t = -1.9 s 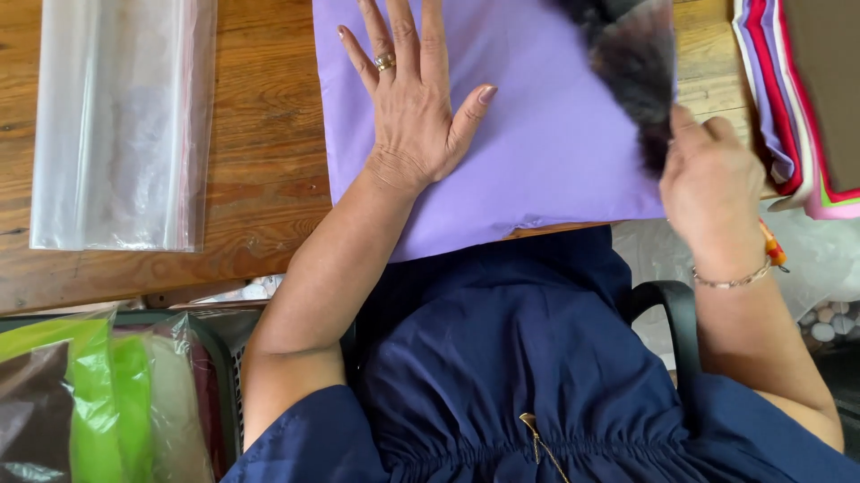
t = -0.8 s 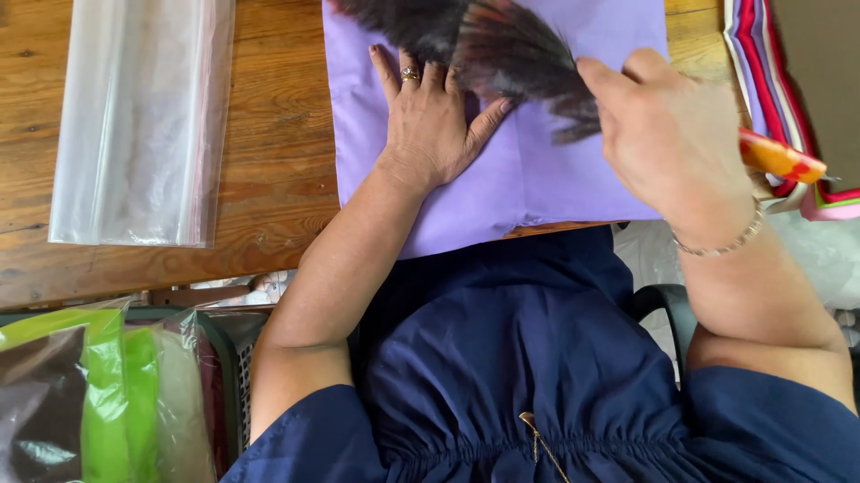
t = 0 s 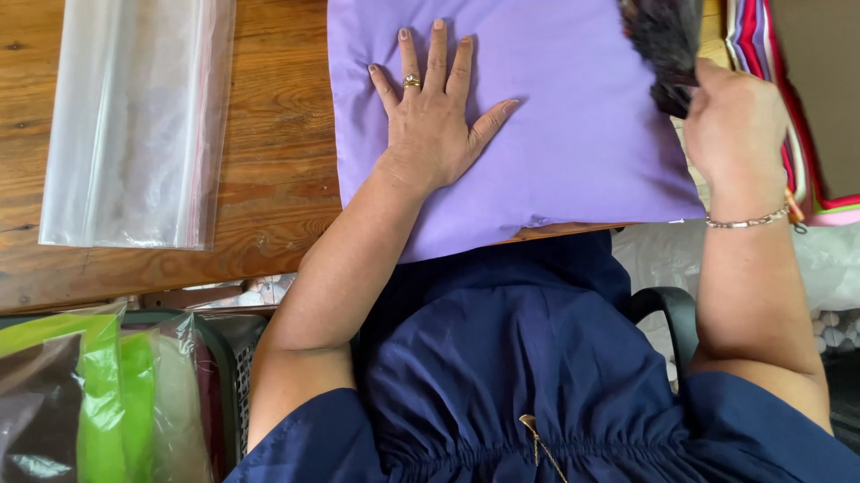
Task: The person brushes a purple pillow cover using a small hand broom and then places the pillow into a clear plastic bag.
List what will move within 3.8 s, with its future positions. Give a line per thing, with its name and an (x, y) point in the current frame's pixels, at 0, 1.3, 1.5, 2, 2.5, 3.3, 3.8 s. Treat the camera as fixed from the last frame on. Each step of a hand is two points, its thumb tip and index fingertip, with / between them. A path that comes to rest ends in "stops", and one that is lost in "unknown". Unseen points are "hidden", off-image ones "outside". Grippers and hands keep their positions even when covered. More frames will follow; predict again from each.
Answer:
feather hand broom with orange handle: (672, 60) (720, 77) (712, 51) (706, 70) stops
left hand: (514, 104)/(466, 33) (515, 108)/(479, 17) (519, 112)/(488, 36) (508, 158)/(499, 91) (535, 239)/(506, 168) (472, 177)/(482, 176) (478, 235)/(466, 206)
right hand: (710, 92)/(697, 66) (738, 114)/(739, 82) (700, 94)/(727, 56) (573, 160)/(582, 96) (565, 191)/(544, 169) (514, 184)/(508, 150) (575, 205)/(565, 188)

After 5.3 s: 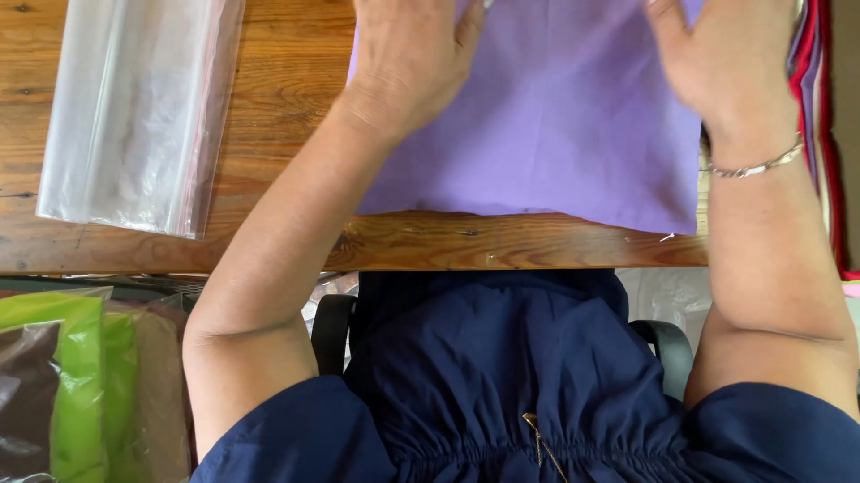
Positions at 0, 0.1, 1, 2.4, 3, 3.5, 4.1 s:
purple pillow: hidden (537, 76) (527, 85) (520, 146) (514, 156) stops
feather hand broom with orange handle: (744, 118) (744, 118) (744, 118) (540, 98) (651, 75) (699, 101) (690, 114)

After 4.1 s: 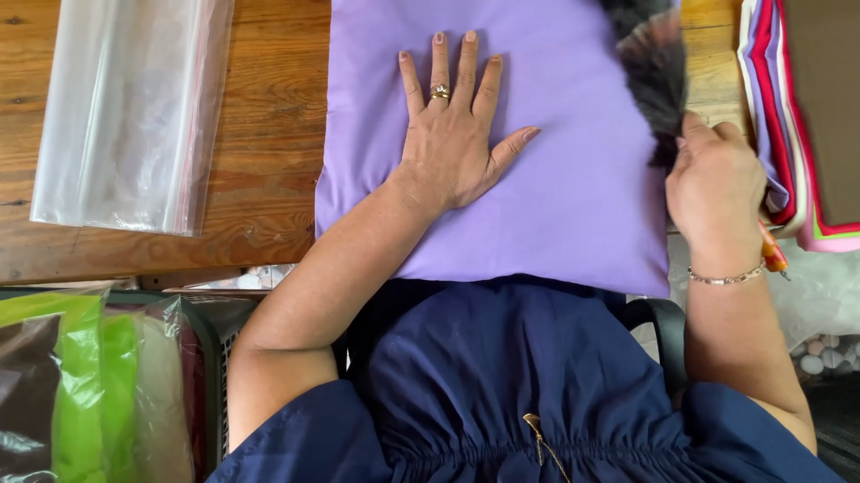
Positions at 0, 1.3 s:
left hand: (534, 133)/(498, 55) (538, 8)/outside
right hand: (689, 149)/(685, 117) outside

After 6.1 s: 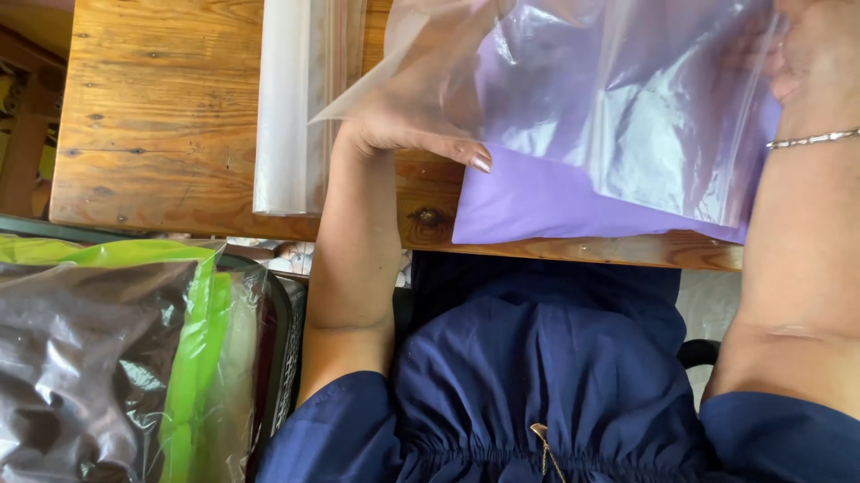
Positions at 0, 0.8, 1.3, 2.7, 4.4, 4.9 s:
purple pillow: (625, 107) (625, 107) (625, 107) (625, 107) (625, 107) (646, 113)
clear plastic zip bag: (591, 87) (571, 83) (531, 93) (515, 110) (407, 101) (401, 91)
left hand: (488, 148)/(504, 8) (356, 23)/outside (511, 69)/(472, 23) outside outside/(481, 36) (576, 99)/(530, 65)

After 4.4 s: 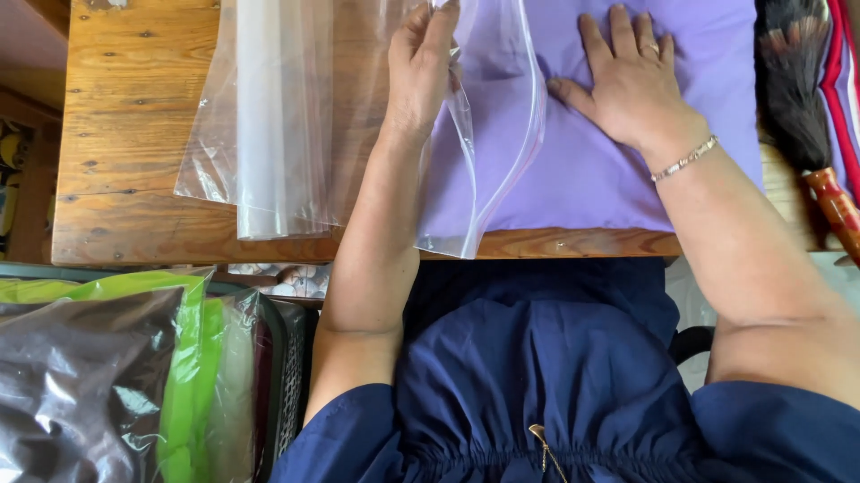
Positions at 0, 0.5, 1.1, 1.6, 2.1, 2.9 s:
purple pillow: (598, 94) (612, 99) (633, 107) (660, 109) (723, 93) (704, 118)
clear plastic zip bag: (370, 114) (368, 106) (362, 122) (350, 120) (385, 121) (407, 103)
left hand: (453, 3)/(432, 46) (536, 96)/(488, 69) (517, 98)/(477, 67) (482, 44)/(453, 36) (536, 68)/(554, 22) (571, 36)/(591, 18)

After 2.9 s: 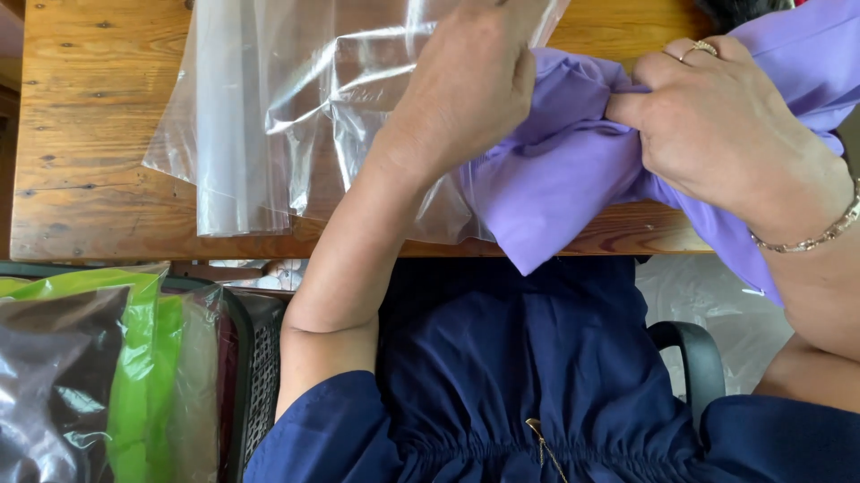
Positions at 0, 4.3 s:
purple pillow: (658, 127) (544, 104)
clear plastic zip bag: (349, 114) (410, 88)
left hand: (510, 49)/(529, 32) (729, 53)/(706, 65)
right hand: (660, 123)/(626, 128) (664, 138)/(644, 147)

